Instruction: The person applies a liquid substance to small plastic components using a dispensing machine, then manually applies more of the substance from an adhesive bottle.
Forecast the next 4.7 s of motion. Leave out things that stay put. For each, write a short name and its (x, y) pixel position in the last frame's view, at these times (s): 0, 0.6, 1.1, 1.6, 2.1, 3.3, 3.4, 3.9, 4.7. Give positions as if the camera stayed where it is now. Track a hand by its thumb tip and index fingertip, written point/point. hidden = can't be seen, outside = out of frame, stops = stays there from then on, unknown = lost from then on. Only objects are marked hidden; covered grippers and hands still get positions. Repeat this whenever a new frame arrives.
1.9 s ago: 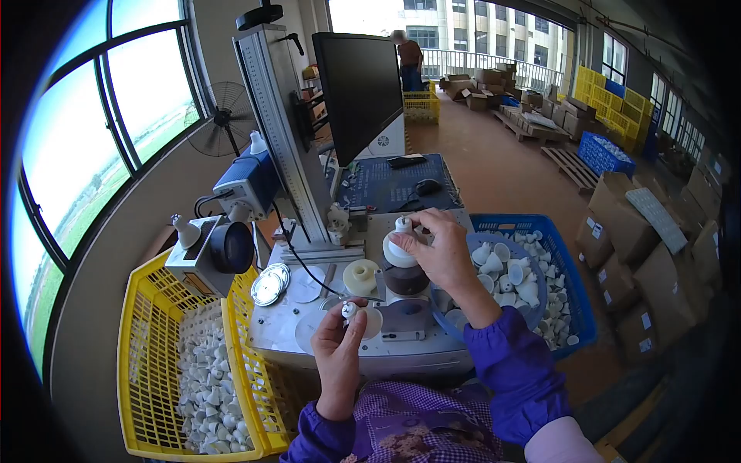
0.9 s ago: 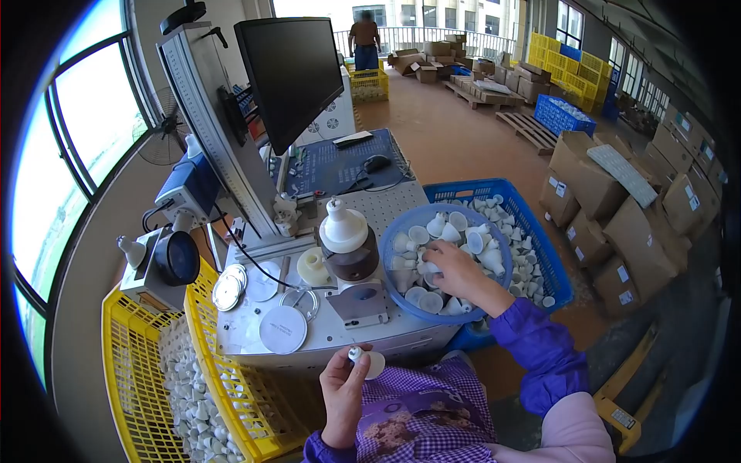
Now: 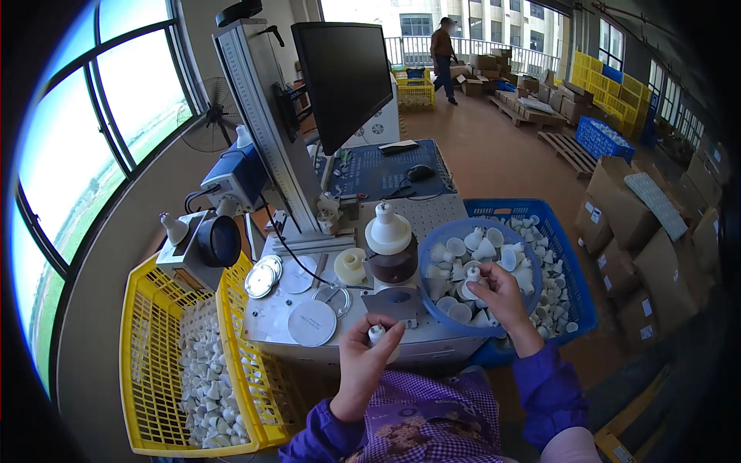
white plastic lamp cup: (377, 336) (350, 219) (312, 302) (331, 324) (351, 342) (386, 358) (385, 354) (385, 217) (310, 322)
white plastic lamp cup: (387, 222) (377, 216) (344, 288) (366, 313) (379, 335) (414, 350) (414, 347) hidden hidden
white plastic lamp cup: (474, 285) (426, 219) (384, 226) (384, 226) (386, 223) (386, 223) (386, 223) (413, 224) (346, 307)
white plastic lamp cup: hidden hidden hidden hidden hidden (473, 283) (473, 286) (478, 267) (385, 225)
left hand: (400, 327)/(395, 326) (378, 219)/(357, 205) (335, 288)/(323, 274) (355, 314)/(347, 302) (376, 334)/(369, 323) (412, 353)/(406, 340) (413, 349)/(407, 335) (412, 213)/(399, 210) (333, 308)/(333, 295)
right hand: (469, 286)/(471, 271) (424, 218)/(428, 203) (379, 224)/(387, 206) (377, 227)/(388, 206) (445, 290)/(433, 283) (466, 283)/(470, 272) (466, 287)/(471, 273) (468, 267)/(472, 253) (377, 223)/(384, 209)

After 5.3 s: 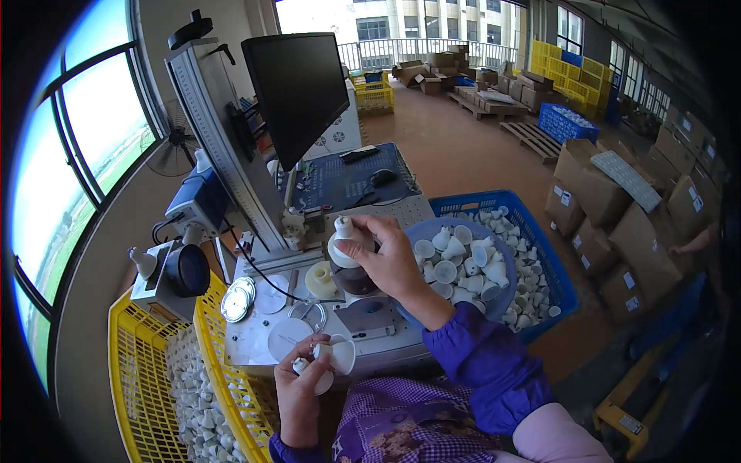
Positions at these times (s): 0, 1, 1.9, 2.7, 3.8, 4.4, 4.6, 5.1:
white plastic lamp cup: (336, 353) (214, 390) hidden hidden hidden hidden hidden hidden
white plastic lamp cup: (344, 238) (347, 238) (347, 238) (308, 278) (361, 339) (380, 368) (385, 370) (389, 377)
white plastic lamp cup: hidden (480, 251) (457, 293) (347, 233) stops
left hand: (325, 357)/(325, 346) (203, 395)/(202, 389) (354, 330)/(345, 314) (305, 273)/(295, 262) (358, 336)/(354, 326) (379, 362)/(377, 356) (383, 364)/(381, 358) (387, 370)/(385, 364)
right hand: (338, 245)/(348, 223) (470, 278)/(473, 264) (466, 287)/(454, 276) (343, 224)/(341, 205) (345, 235)/(335, 229) (493, 263)/(490, 257) (504, 288)/(502, 277) (490, 274)/(489, 261)

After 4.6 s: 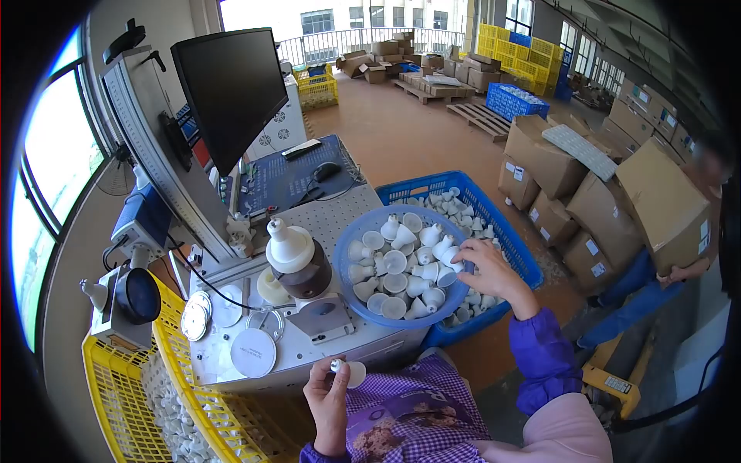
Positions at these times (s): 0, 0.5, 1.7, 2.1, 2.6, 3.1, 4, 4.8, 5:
white plastic lamp cup: (350, 372) (355, 378) (224, 280) (244, 343) (236, 351) hidden hidden hidden hidden
white plastic lamp cup: (285, 240) (285, 240) (252, 259) (270, 320) (261, 327) hidden hidden hidden hidden
white plastic lamp cup: (454, 258) (442, 256) (304, 234) (283, 241) (285, 241) (285, 241) (285, 241) (274, 240) (248, 295)
white plastic lamp cup: hidden hidden hidden hidden hidden hidden (430, 252) (342, 238) (287, 236)
left hand: (345, 367)/(342, 361) (350, 373)/(347, 367) (238, 257)/(223, 247) (252, 325)/(241, 313) (249, 330)/(240, 321) (175, 427)/(170, 425) (261, 371)/(254, 365) (273, 234)/(261, 220) (239, 290)/(233, 277)
right hand: (461, 273)/(457, 261) (444, 259)/(442, 246) (301, 233)/(305, 212) (274, 242)/(280, 220) (313, 254)/(318, 227) (450, 245)/(454, 223) (436, 258)/(436, 248) (333, 242)/(346, 223) (277, 237)/(293, 219)

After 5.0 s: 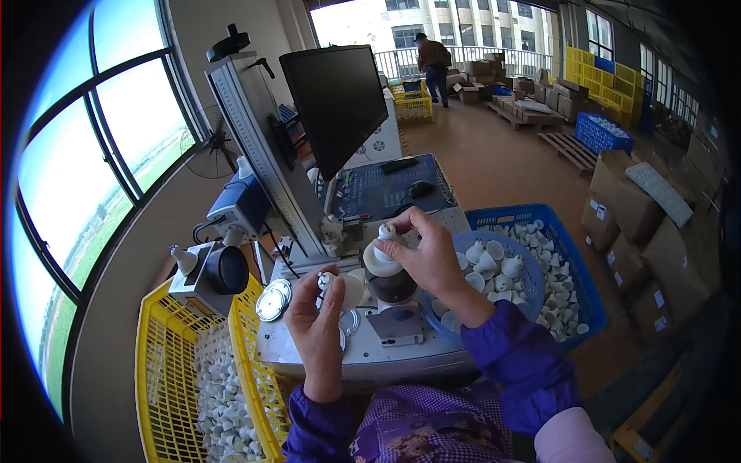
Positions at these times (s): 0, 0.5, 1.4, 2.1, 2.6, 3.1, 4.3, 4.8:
white plastic lamp cup: (342, 288) (359, 321) (386, 359) (410, 371) (381, 349) (363, 245) (362, 362) (384, 381)
white plastic lamp cup: (386, 244) (379, 247) (383, 249) (383, 249) (383, 249) (387, 246) (387, 354) (408, 375)
white plastic lamp cup: hidden hidden hidden (504, 260) (513, 254) (445, 245) (383, 247) (383, 247)
left hand: (337, 282)/(333, 270) (355, 315)/(351, 303) (383, 351)/(382, 343) (410, 363)/(410, 355) (385, 335)/(382, 329) (385, 241)/(366, 230) (384, 351)/(378, 345) (405, 373)/(399, 369)
right hand: (378, 243)/(394, 230) (368, 249)/(389, 238) (517, 254)/(526, 243) (503, 262)/(507, 249) (508, 254)/(511, 244) (445, 245)/(447, 231) (416, 246)/(418, 231) (485, 272)/(478, 260)

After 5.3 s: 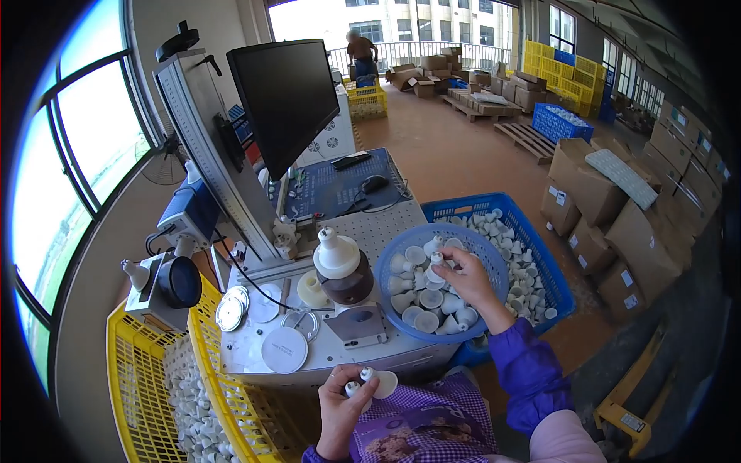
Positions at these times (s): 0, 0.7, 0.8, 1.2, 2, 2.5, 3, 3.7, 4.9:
white plastic lamp cup: (354, 391) (356, 381) (340, 358) (322, 251) hidden hidden hidden hidden hidden
white plastic lamp cup: (380, 382) (382, 368) (368, 342) hidden hidden hidden hidden hidden hidden
white plastic lamp cup: (333, 248) (333, 248) (333, 248) (355, 250) (192, 380) hidden hidden hidden hidden
white plastic lamp cup: (438, 269) (448, 265) (447, 264) (418, 254) (333, 248) (333, 248) (332, 248) (332, 248) (296, 281)
white plastic lamp cup: hidden hidden hidden hidden hidden hidden (433, 249) (426, 246) (339, 241)
left hand: (376, 381)/(370, 376) (381, 373)/(370, 361) (366, 346)/(353, 332) (349, 243)/(336, 242) (182, 384)/(183, 383) (198, 413)/(199, 418) (202, 415)/(199, 414) (203, 413)/(196, 410) (285, 277)/(280, 263)
right hand: (435, 267)/(437, 255) (443, 263)/(442, 252) (442, 264)/(441, 253) (418, 255)/(420, 239) (324, 249)/(330, 227) (331, 249)/(328, 231) (432, 241)/(434, 229) (428, 248)/(431, 238) (334, 238)/(336, 224)

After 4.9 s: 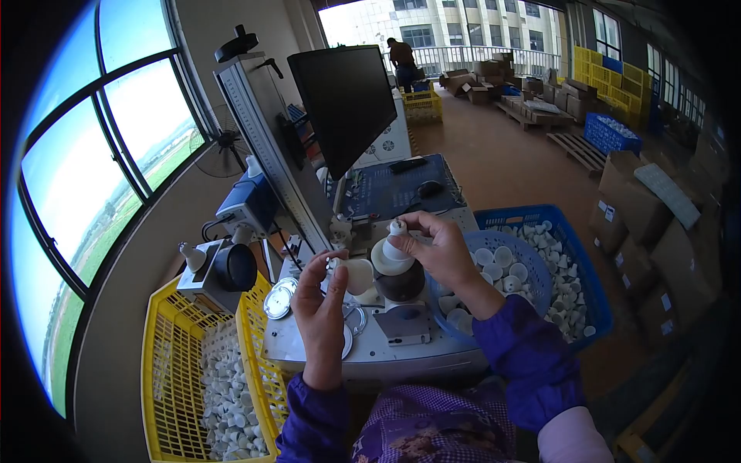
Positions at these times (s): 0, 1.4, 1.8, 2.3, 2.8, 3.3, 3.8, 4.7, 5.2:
white plastic lamp cup: (352, 274) (422, 376) (427, 385) (419, 386) (370, 294) (369, 241) (327, 316) (402, 377) (395, 386)
white plastic lamp cup: (396, 241) (393, 244) (393, 244) (393, 244) (393, 244) (387, 236) (352, 303) (425, 372) (418, 379)
white plastic lamp cup: hidden hidden hidden (485, 300) (488, 296) (441, 241) (395, 244) stops
left hand: (345, 269)/(341, 256) (415, 363)/(418, 360) (432, 376)/(427, 371) (431, 377)/(426, 379) (387, 283)/(372, 264) (387, 238)/(371, 227) (345, 302)/(331, 293) (422, 370)/(412, 363) (415, 376)/(408, 373)
right hand: (393, 237)/(395, 224) (472, 284)/(477, 268) (475, 293)/(477, 282) (480, 312)/(478, 293) (478, 306)/(481, 290) (429, 249)/(436, 232) (379, 248)/(388, 231) (476, 309)/(462, 299) (496, 306)/(483, 290)

